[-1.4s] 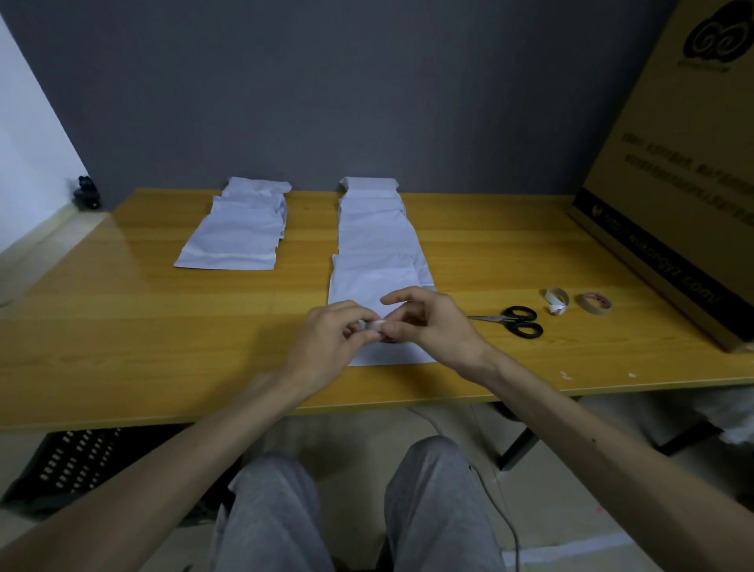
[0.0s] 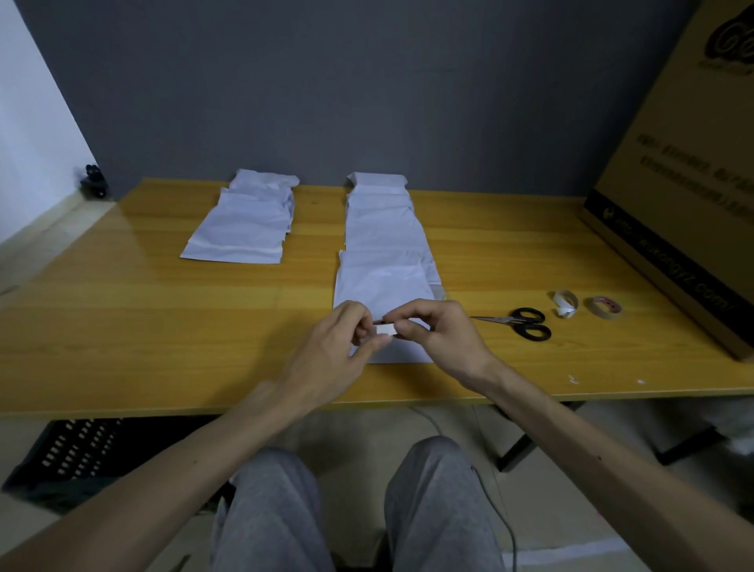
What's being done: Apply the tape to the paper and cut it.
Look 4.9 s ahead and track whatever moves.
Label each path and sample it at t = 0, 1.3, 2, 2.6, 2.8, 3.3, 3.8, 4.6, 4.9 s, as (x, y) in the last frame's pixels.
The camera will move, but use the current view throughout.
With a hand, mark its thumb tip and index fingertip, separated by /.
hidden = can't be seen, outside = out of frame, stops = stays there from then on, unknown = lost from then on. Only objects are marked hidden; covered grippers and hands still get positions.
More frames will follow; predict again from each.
white tape roll: (384, 329) (398, 316) (376, 313) (370, 305) (368, 314) (364, 324) (360, 326) (355, 326) (354, 325)
left hand: (387, 332)/(369, 333) (331, 293)/(331, 315) (346, 310)/(347, 328) (337, 307)/(336, 321) (337, 316)/(329, 332) (336, 329)/(328, 340) (332, 334)/(327, 340) (324, 334)/(324, 332) (340, 345)/(343, 327)
right hand: (396, 323)/(385, 319) (398, 308)/(400, 295) (373, 307)/(379, 296) (371, 299)/(365, 283) (369, 307)/(364, 296) (361, 318)/(358, 305) (356, 319)/(354, 313) stops

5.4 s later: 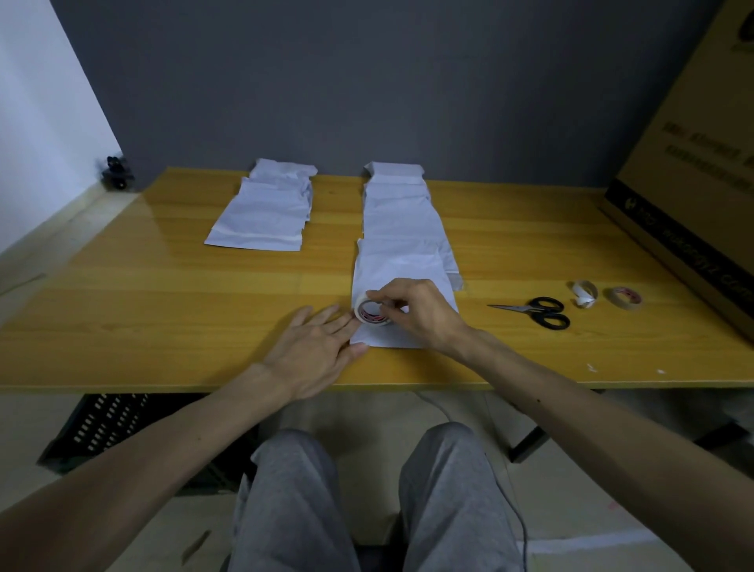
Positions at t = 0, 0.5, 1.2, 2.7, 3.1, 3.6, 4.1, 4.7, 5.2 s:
white tape roll: (372, 309) (398, 311) (420, 312) (402, 310) (406, 309) (405, 311) (422, 312) (450, 316) (454, 318)
left hand: (366, 342)/(364, 308) (366, 337)/(363, 311) (363, 335)/(364, 313) (364, 337)/(392, 308) (375, 337)/(395, 308) (398, 347)/(392, 309) stops
right hand: (384, 304)/(371, 293) (408, 304)/(389, 293) (446, 303)/(406, 300) (415, 303)/(393, 291) (416, 303)/(410, 290) (415, 308)/(404, 289) (434, 306)/(421, 289) (466, 310)/(440, 298) (471, 309)/(442, 301)

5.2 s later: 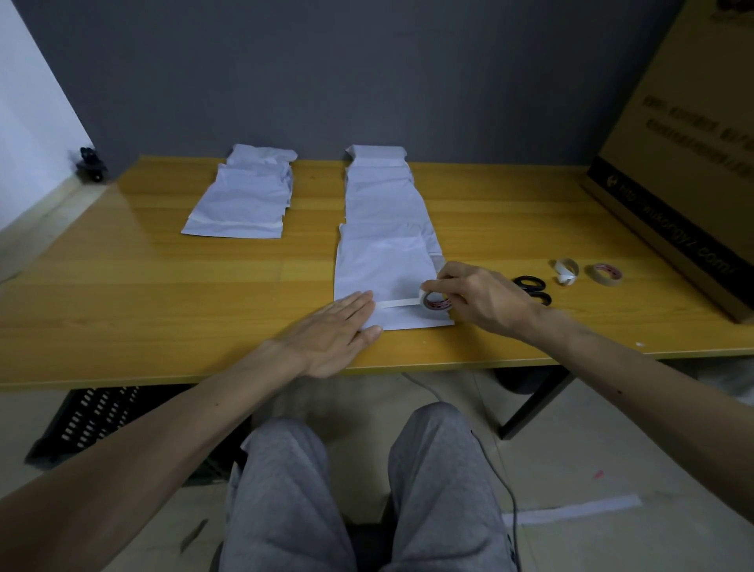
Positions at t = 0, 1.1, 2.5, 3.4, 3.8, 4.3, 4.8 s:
white tape roll: (436, 300) (430, 297) (418, 296) (427, 298) (451, 300) (463, 300) (463, 302)
left hand: (379, 328)/(376, 295) (384, 323)/(379, 294) (407, 327)/(404, 292) (415, 326)/(409, 295) stops
right hand: (452, 290)/(424, 283) (447, 288)/(428, 290) (428, 294)/(417, 285) (442, 296)/(429, 291) (468, 301)/(449, 293) (480, 302)/(457, 296) (483, 298)/(457, 298)

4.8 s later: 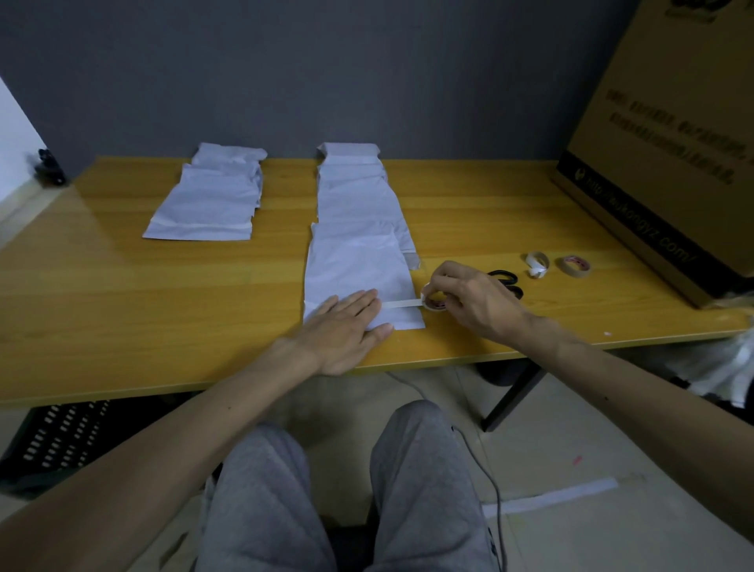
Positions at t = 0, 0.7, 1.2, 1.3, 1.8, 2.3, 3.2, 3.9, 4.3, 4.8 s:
left hand: (389, 326)/(381, 295) (392, 326)/(381, 290) (400, 324)/(394, 295) (401, 328)/(397, 296) (407, 328)/(401, 296) (412, 329)/(406, 296) (430, 326)/(419, 297) (419, 330)/(417, 297) (427, 330)/(421, 296) (418, 327)/(419, 296)
right hand: (456, 294)/(430, 295) (453, 290)/(420, 274) (447, 291)/(418, 279) (437, 289)/(419, 287) (435, 288)/(420, 277) (441, 288)/(421, 274) (447, 290)/(427, 274) (465, 289)/(429, 278) (449, 291)/(428, 277) (448, 289)/(433, 270)

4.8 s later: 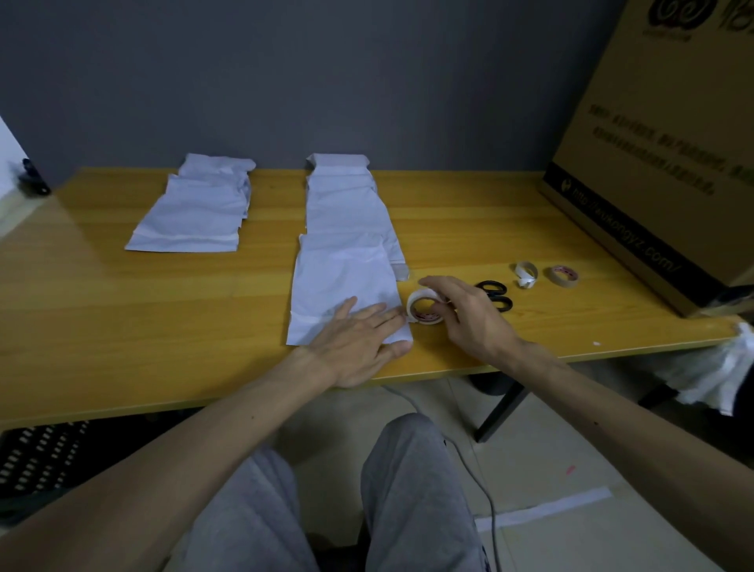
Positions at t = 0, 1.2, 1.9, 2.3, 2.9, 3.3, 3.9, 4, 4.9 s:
white tape roll: (425, 307) (420, 290) (411, 274) (409, 272) (408, 266) stops
black-handled scissors: (491, 294) (491, 294) (481, 300) (469, 310) (463, 309) (446, 307) (431, 309) stops
left hand: (407, 340)/(408, 308) (415, 291)/(416, 279) (400, 267)/(403, 266) (399, 265)/(399, 264) (396, 258)/(395, 258) stops
right hand: (437, 301)/(422, 282) (430, 278)/(426, 270) (491, 305)/(496, 289) (469, 318)/(491, 315) (453, 315)/(479, 321) (432, 312)/(466, 321) (417, 315)/(457, 325) (417, 314)/(456, 325) (425, 315)/(454, 326)

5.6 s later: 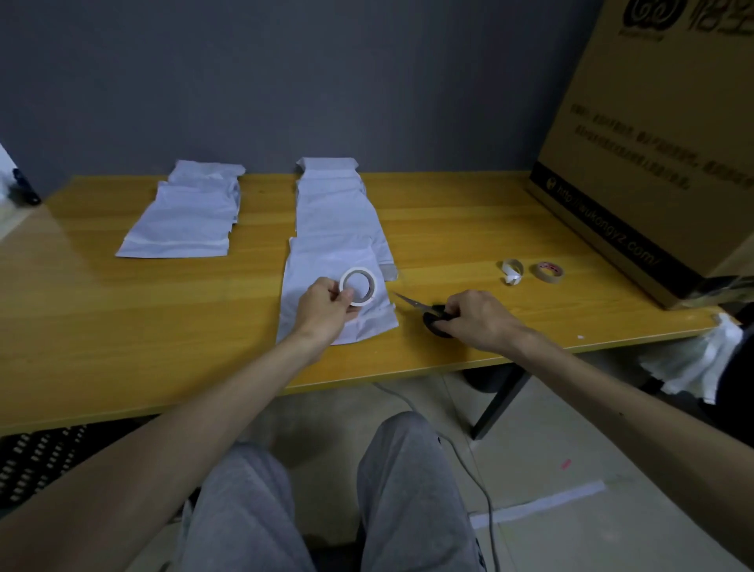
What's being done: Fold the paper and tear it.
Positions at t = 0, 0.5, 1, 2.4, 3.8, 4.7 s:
white tape roll: (358, 287) (371, 286) (419, 295) (431, 291) stops
black-handled scissors: (430, 313) (454, 300) (464, 294) stops
left hand: (346, 288)/(348, 295) (359, 285)/(360, 289) (383, 289)/(387, 277) (395, 313)/(396, 299) (395, 301)/(391, 296) (395, 296)/(394, 299)
right hand: (429, 319)/(449, 330) (455, 298)/(469, 291) (424, 279)/(426, 297) (394, 312)/(406, 311) (402, 300)/(398, 304) (399, 299)/(397, 304)

